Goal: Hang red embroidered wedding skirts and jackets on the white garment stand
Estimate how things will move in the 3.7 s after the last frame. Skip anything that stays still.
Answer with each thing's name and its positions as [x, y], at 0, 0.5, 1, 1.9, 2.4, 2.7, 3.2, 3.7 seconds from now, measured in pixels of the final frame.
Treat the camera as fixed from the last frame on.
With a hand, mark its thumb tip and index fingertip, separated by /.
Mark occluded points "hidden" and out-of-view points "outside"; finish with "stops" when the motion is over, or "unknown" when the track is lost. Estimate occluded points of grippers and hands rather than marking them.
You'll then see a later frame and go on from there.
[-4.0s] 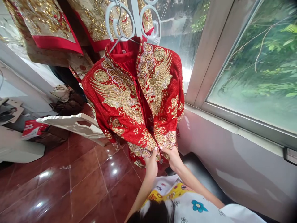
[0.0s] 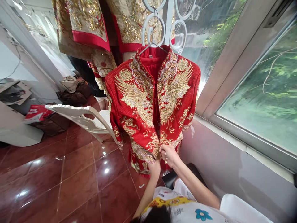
red jacket with gold phoenix embroidery: [152, 105] [153, 107] [157, 107] [158, 108] [158, 108] [157, 109] [161, 103] [173, 98]
left hand: [161, 153]/[156, 151] [157, 147]/[156, 148] [145, 149]/[142, 150] [117, 63]/[121, 76] [149, 72]/[155, 66] [151, 75]/[154, 74] [123, 69]/[124, 69] [124, 84]/[97, 62]
right hand: [162, 145]/[162, 149] [157, 111]/[160, 111] [177, 69]/[175, 73] [193, 60]/[192, 69] [154, 73]/[156, 79] [153, 77]/[157, 80] [161, 139]/[165, 142] [171, 95]/[189, 78]

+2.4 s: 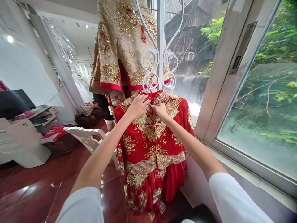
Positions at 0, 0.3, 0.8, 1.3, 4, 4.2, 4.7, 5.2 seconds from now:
red jacket with gold phoenix embroidery: [154, 133] [154, 133] [157, 129] [166, 125] hidden hidden hidden hidden
red pleated skirt with gold embroidery: [157, 187] [157, 187] [157, 187] [157, 187] [157, 187] [149, 144] [152, 147] [151, 149]
left hand: [147, 106]/[151, 101] [149, 107]/[151, 106] [128, 104]/[129, 104] [128, 114]/[111, 101] [148, 184]/[148, 185] [152, 136]/[155, 138] [145, 134]/[147, 132] [156, 127]/[156, 121]
right hand: [151, 106]/[152, 110] [150, 108]/[153, 111] [159, 165]/[162, 168] [165, 122]/[178, 109] [197, 146]/[194, 138] [159, 120]/[155, 111] [162, 132]/[160, 129] [167, 186]/[167, 181]

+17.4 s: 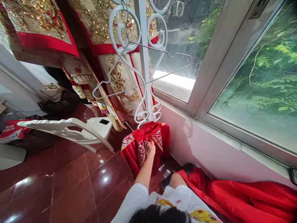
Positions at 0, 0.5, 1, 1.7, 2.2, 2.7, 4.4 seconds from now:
thin wire hanger: [141, 67] [141, 67] [141, 67] [141, 67] [141, 67] [141, 67] [239, 43]

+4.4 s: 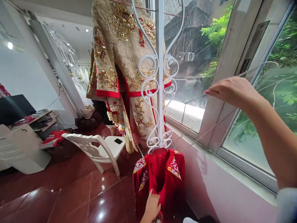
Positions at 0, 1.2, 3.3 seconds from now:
thin wire hanger: [227, 98] [186, 118] [186, 118]
red skirt with multicolored floral panels: [159, 180] [160, 186] [150, 152]
dark wooden hanger: [160, 151] [160, 152] [151, 99]
left hand: [159, 205]/[162, 196] [143, 162]/[142, 158] [154, 157]/[151, 155]
right hand: [202, 90]/[208, 93] [174, 149]/[173, 145] unknown

